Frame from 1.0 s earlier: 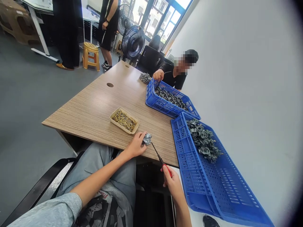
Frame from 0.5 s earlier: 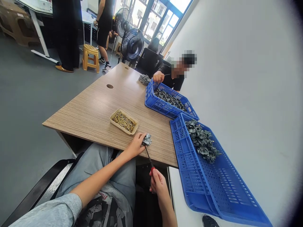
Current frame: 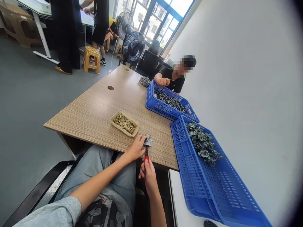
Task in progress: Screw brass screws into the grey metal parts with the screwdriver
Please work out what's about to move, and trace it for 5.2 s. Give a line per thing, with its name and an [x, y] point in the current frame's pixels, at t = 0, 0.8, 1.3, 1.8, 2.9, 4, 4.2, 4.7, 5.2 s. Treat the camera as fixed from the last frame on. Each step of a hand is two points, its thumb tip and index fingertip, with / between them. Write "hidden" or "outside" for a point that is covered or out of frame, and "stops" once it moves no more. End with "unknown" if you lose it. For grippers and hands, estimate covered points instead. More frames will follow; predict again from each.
red-handled screwdriver: [147, 156] [158, 148] [263, 212] outside [239, 170] [195, 133] [196, 135] [194, 133] [198, 147]
small stack of grey metal parts: [147, 141] [156, 138] [266, 194] outside hidden hidden hidden hidden hidden
left hand: [144, 148]/[149, 137] [143, 145]/[149, 134] [146, 144]/[150, 135] [147, 145]/[151, 137] [147, 145]/[150, 139] [145, 146]/[150, 141] stops
right hand: [146, 159]/[142, 162] [159, 151]/[156, 153] [262, 215]/[250, 211] outside [237, 169]/[235, 167] [196, 135]/[196, 135] [196, 136]/[195, 135] [195, 135]/[194, 135] [196, 147]/[197, 148]

